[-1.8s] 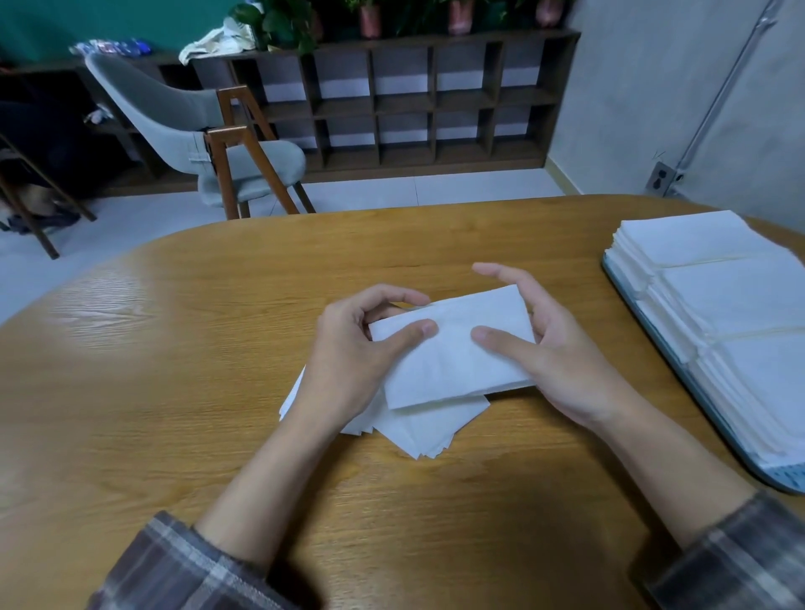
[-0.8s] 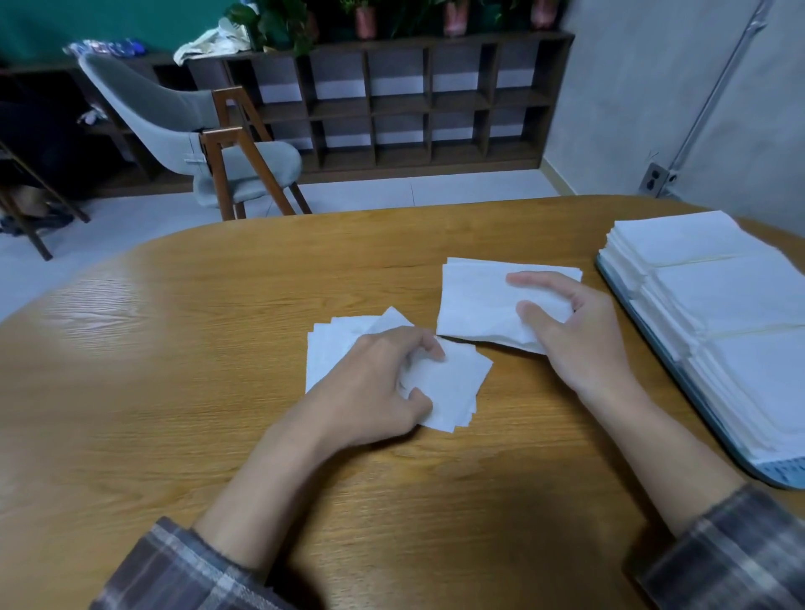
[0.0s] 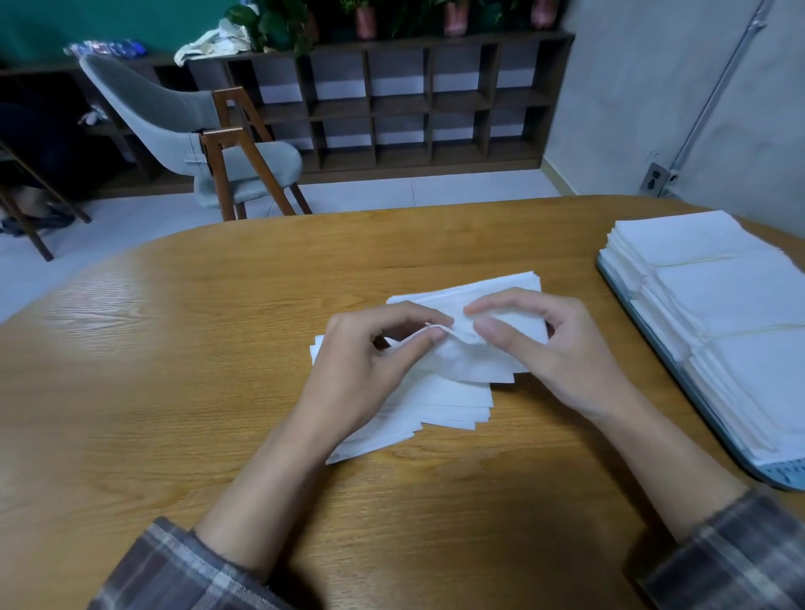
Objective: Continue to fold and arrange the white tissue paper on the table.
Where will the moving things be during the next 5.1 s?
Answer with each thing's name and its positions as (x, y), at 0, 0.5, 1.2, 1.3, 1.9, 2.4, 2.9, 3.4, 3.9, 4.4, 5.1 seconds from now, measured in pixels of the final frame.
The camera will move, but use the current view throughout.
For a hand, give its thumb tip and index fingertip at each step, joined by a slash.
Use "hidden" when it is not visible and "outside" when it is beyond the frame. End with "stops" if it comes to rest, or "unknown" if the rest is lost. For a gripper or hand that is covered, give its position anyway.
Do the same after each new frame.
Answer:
stack of white tissues: (472, 302) (468, 316) (453, 342) (453, 344) (474, 328) (499, 305) (500, 307) (461, 325) (447, 350) (457, 326) (488, 310)
white tissue sheet: hidden hidden hidden hidden (421, 386) (421, 386) (435, 387) (444, 355) hidden hidden hidden
white tissue sheet: hidden hidden hidden hidden hidden hidden hidden hidden (431, 408) (431, 408) (436, 392)
left hand: (438, 332)/(444, 328) (427, 325)/(424, 298) (420, 330)/(428, 327) (426, 331)/(433, 327) (431, 312)/(414, 273) (422, 359)/(423, 314) (435, 362)/(436, 355) (434, 334)/(428, 316) (435, 331)/(424, 304) (428, 317)/(402, 259) (438, 374)/(434, 366)
right hand: (476, 322)/(469, 316) (494, 304)/(490, 303) (470, 329)/(478, 263) (467, 332)/(476, 263) (492, 313)/(510, 235) (514, 305)/(499, 283) (518, 306)/(502, 283) (474, 320)/(458, 320) (467, 328)/(458, 284) (482, 312)/(473, 269) (509, 309)/(495, 282)

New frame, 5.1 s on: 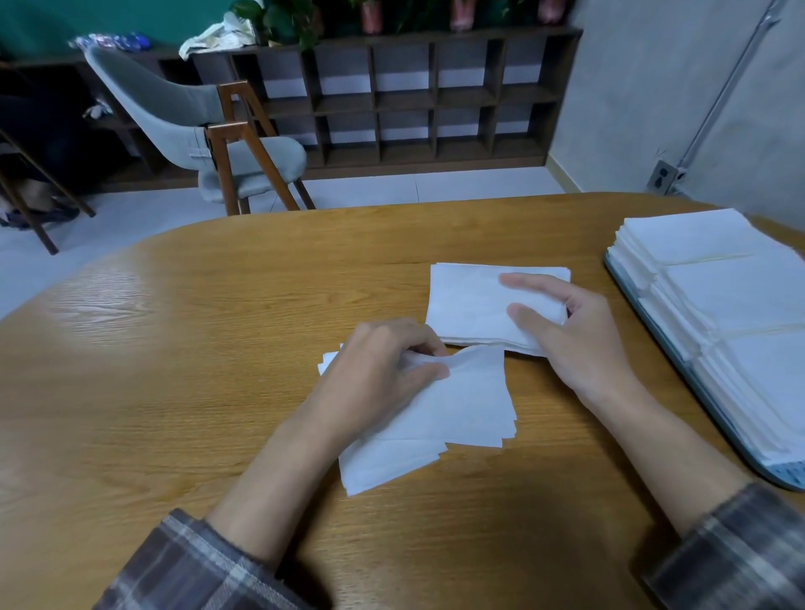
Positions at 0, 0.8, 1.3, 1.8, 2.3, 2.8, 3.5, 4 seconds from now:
stack of white tissues: (496, 307) (469, 325) (464, 331) (470, 318) (493, 306) (486, 297) (452, 342) (457, 338)
white tissue sheet: (443, 389) (453, 332) hidden hidden hidden hidden hidden hidden
white tissue sheet: hidden (438, 409) (438, 409) (438, 409) (445, 407) (452, 363) (451, 343) (454, 339)
left hand: (444, 371)/(440, 363) (427, 319)/(417, 288) (426, 313)/(412, 279) (434, 327)/(405, 261) (442, 381)/(440, 372) (438, 336)/(434, 335) (425, 313)/(418, 292) (422, 310)/(414, 289)
right hand: (516, 305)/(503, 279) (489, 312)/(476, 283) (480, 318)/(490, 248) (490, 320)/(475, 296) (512, 307)/(498, 282) (508, 285)/(487, 282) (471, 326)/(475, 258) (476, 322)/(483, 251)

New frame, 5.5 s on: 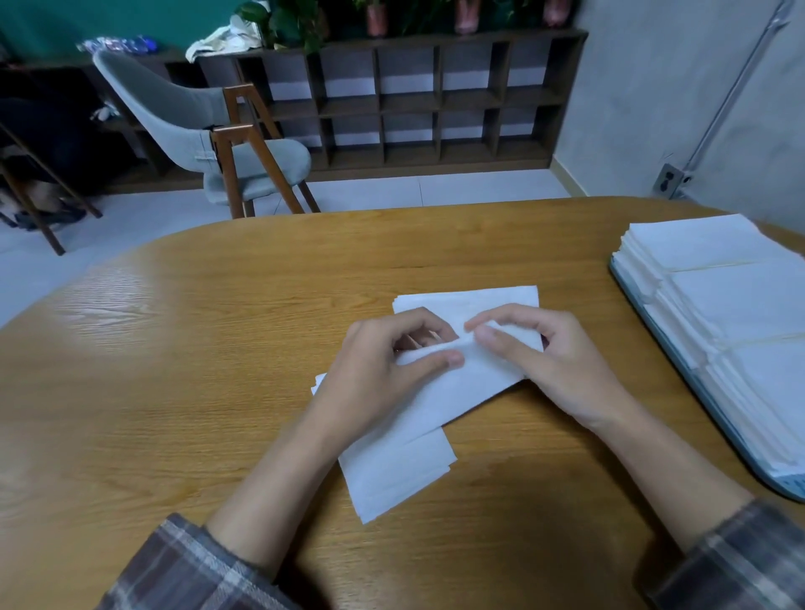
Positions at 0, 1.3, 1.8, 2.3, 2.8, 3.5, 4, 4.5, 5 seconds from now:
stack of white tissues: (468, 314) (476, 328) (477, 330) (486, 320) (472, 327) (435, 360) (448, 340) (481, 325) (469, 328)
white tissue sheet: (392, 465) (392, 465) (392, 465) (390, 457) (416, 426) (411, 368) hidden hidden hidden
white tissue sheet: hidden hidden hidden hidden (421, 495) (421, 495) (421, 495) (421, 495) (422, 469)
left hand: (459, 359)/(448, 348) (444, 319)/(422, 269) (418, 372)/(417, 291) (413, 391)/(411, 386) (417, 376)/(419, 384) (404, 322)/(404, 329) (402, 305)/(395, 283) (455, 430)/(453, 378) (448, 433)/(438, 418)
right hand: (481, 327)/(469, 331) (502, 309)/(524, 248) (493, 335)/(479, 314) (505, 325)/(492, 303) (487, 330)/(473, 313) (460, 343)/(445, 344) (480, 319)/(491, 252) (502, 324)/(486, 304) (487, 324)/(472, 310)

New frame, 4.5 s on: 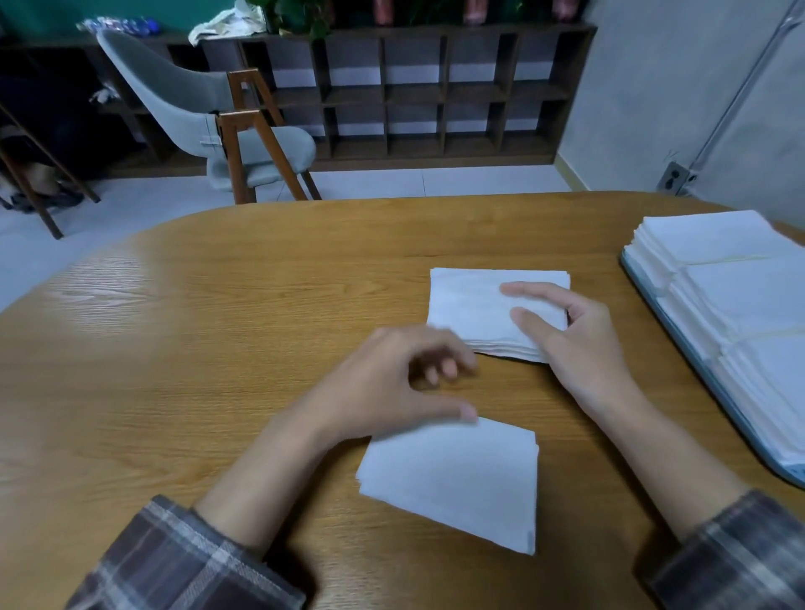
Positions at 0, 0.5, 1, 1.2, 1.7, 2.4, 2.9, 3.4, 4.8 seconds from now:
stack of white tissues: (497, 313) (485, 316) (479, 320) (478, 321) (467, 328) (458, 336) (455, 323) (485, 317) (475, 328)
white tissue sheet: (450, 474) (449, 448) (447, 435) (446, 427) (445, 362) hidden hidden hidden hidden
white tissue sheet: hidden hidden hidden hidden (451, 458) (451, 458) (451, 458) (451, 457) (448, 339)
left hand: (473, 414)/(470, 364) (466, 418)/(456, 402) (457, 409)/(449, 392) (459, 401)/(442, 386) (438, 329)/(429, 323) (422, 301)/(404, 269) (427, 319)/(405, 263) (469, 423)/(461, 395) (433, 321)/(425, 285)
right hand: (517, 313)/(503, 293) (504, 312)/(489, 297) (499, 306)/(483, 302) (499, 304)/(480, 303) (481, 322)/(487, 342) (486, 319)/(499, 246) (486, 325)/(472, 285) (505, 317)/(491, 303) (492, 308)/(477, 301)

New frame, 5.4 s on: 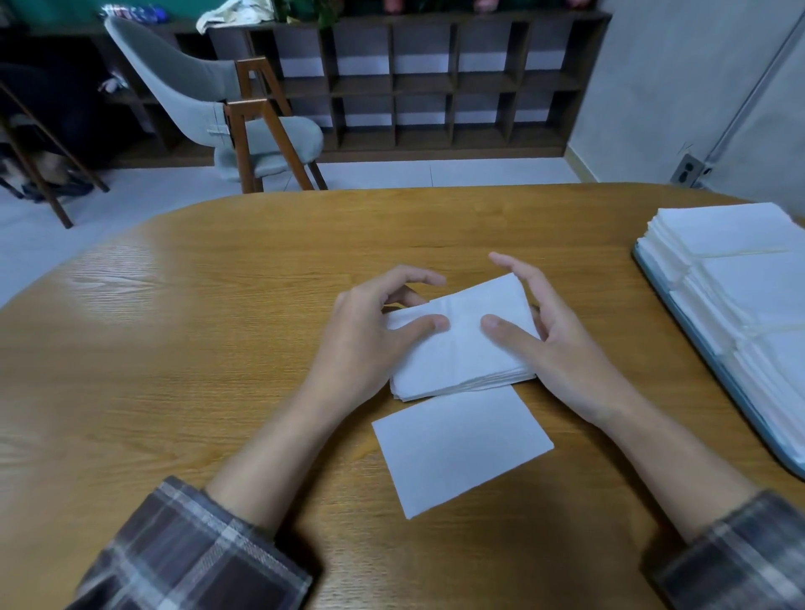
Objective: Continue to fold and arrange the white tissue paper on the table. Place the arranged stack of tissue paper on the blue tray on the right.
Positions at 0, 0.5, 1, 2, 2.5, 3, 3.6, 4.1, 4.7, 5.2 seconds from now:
stack of white tissues: (462, 338) (472, 321) (490, 308) (478, 306) (472, 333) (461, 343) (468, 335) (480, 318) (470, 323) (501, 320)
white tissue sheet: (459, 445) (459, 445) (459, 445) (464, 371) (456, 345) (455, 344) hidden hidden hidden hidden
left hand: (445, 321)/(444, 285) (444, 285)/(437, 266) (466, 343)/(460, 286) (469, 341)/(468, 336) (439, 319)/(428, 274) (442, 318)/(442, 277) (436, 311)/(429, 257) (432, 271)/(429, 235) (457, 333)/(455, 296) (469, 334)/(489, 281)
right hand: (485, 316)/(492, 253) (503, 300)/(521, 231) (510, 314)/(494, 289) (518, 288)/(480, 304) (487, 315)/(479, 283) (481, 318)/(480, 261) (493, 307)/(495, 253) (510, 296)/(524, 239) (488, 333)/(479, 298) (516, 317)/(509, 279)

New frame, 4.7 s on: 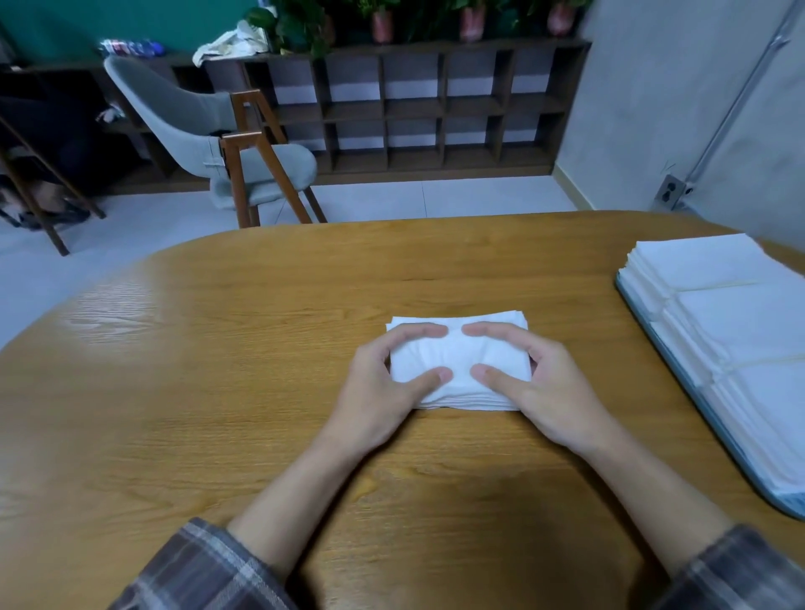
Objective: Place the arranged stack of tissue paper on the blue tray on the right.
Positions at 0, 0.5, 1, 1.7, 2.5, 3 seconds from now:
stack of white tissues: (458, 361) (487, 360) (716, 285) outside outside (757, 312)
left hand: (446, 370)/(443, 334) (456, 374)/(474, 321) (662, 287)/(662, 248) (765, 291)/(739, 281) outside/(765, 233) (779, 334)/(712, 271)
right hand: (476, 369)/(467, 336) (502, 355)/(494, 318) (732, 284)/(732, 242) outside outside (767, 313)/(743, 270)

